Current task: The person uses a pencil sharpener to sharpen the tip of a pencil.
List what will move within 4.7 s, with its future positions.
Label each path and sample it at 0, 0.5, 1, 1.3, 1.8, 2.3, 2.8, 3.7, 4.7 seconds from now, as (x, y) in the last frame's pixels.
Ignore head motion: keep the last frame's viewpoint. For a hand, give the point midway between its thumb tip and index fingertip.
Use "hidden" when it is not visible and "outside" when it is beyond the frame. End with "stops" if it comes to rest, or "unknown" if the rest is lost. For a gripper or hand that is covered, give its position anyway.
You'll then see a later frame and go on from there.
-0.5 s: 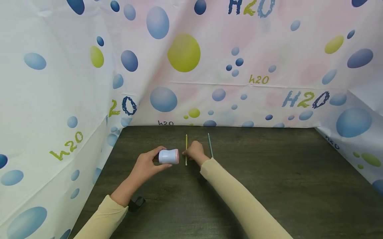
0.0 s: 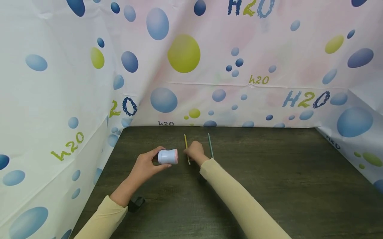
light blue pencil sharpener with pink cap: (168, 157) (167, 155) (165, 154) (165, 153) (166, 153) (166, 152) (165, 151) (169, 153) (180, 156)
yellow pencil: (187, 149) (189, 147) (189, 146) (189, 146) (190, 147) (195, 153) (203, 155) (211, 156) (214, 159)
left hand: (167, 159) (165, 158) (164, 156) (164, 156) (165, 155) (164, 155) (163, 153) (167, 155) (179, 159)
right hand: (186, 153) (189, 149) (188, 149) (188, 148) (189, 149) (194, 156) (203, 159) (215, 162) (220, 163)

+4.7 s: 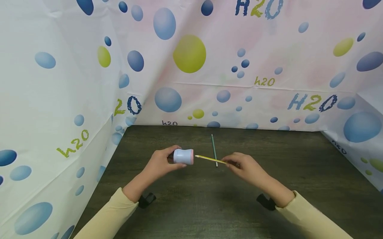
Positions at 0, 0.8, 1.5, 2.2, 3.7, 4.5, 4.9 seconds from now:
light blue pencil sharpener with pink cap: (184, 156) (188, 158) (191, 160) (193, 158) (190, 153) stops
left hand: (182, 159) (186, 160) (190, 162) (193, 160) (189, 155) (193, 156) (190, 158)
right hand: (223, 165) (220, 161) (215, 159) (215, 162) (219, 155) (217, 162) (220, 156)

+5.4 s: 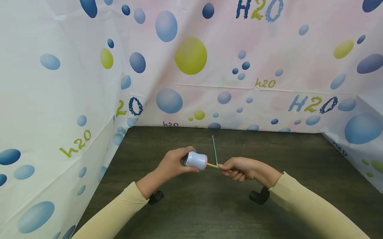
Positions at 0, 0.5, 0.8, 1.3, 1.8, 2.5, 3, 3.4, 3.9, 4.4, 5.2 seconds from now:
light blue pencil sharpener with pink cap: (196, 161) (187, 152) (191, 156) (195, 160) (193, 156) (195, 153) (197, 157) (196, 154) (197, 162) (192, 159) (193, 160)
yellow pencil: (220, 168) (214, 152) (217, 155) (219, 161) (219, 156) (220, 155) (223, 157) (222, 155) (222, 168) (218, 159) (218, 164)
left hand: (195, 162) (188, 155) (191, 160) (195, 161) (194, 159) (196, 155) (197, 159) (197, 156) (197, 164) (191, 163) (193, 163)
right hand: (222, 170) (219, 154) (223, 159) (221, 165) (220, 158) (221, 157) (226, 159) (224, 155) (222, 171) (221, 159) (218, 166)

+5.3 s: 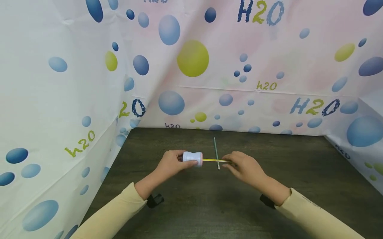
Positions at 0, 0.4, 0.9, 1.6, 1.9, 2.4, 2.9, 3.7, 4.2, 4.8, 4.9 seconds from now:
light blue pencil sharpener with pink cap: (193, 159) (195, 162) (199, 165) (196, 163) (195, 162) (194, 159) (196, 166) (195, 162) (197, 163) (192, 159) (193, 161)
yellow pencil: (218, 161) (221, 162) (223, 171) (221, 168) (220, 165) (220, 159) (220, 171) (221, 162) (221, 166) (219, 159) (219, 161)
right hand: (221, 163) (224, 161) (225, 175) (222, 171) (219, 169) (221, 158) (220, 174) (225, 163) (224, 170) (223, 160) (223, 161)

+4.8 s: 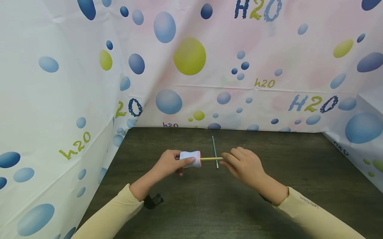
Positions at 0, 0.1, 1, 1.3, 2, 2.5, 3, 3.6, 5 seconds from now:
right hand: (221, 160) (221, 160) (220, 168) (224, 163) (222, 168) (219, 161) (218, 167) (220, 161) (215, 165)

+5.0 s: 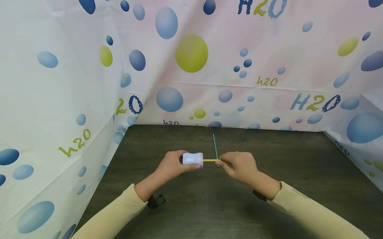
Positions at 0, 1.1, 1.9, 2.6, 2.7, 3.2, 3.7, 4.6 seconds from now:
yellow pencil: (218, 160) (220, 160) (219, 159) (220, 169) (219, 165) stops
right hand: (216, 164) (220, 167) (221, 159) (222, 175) (218, 169) (222, 164) (221, 166) (220, 170)

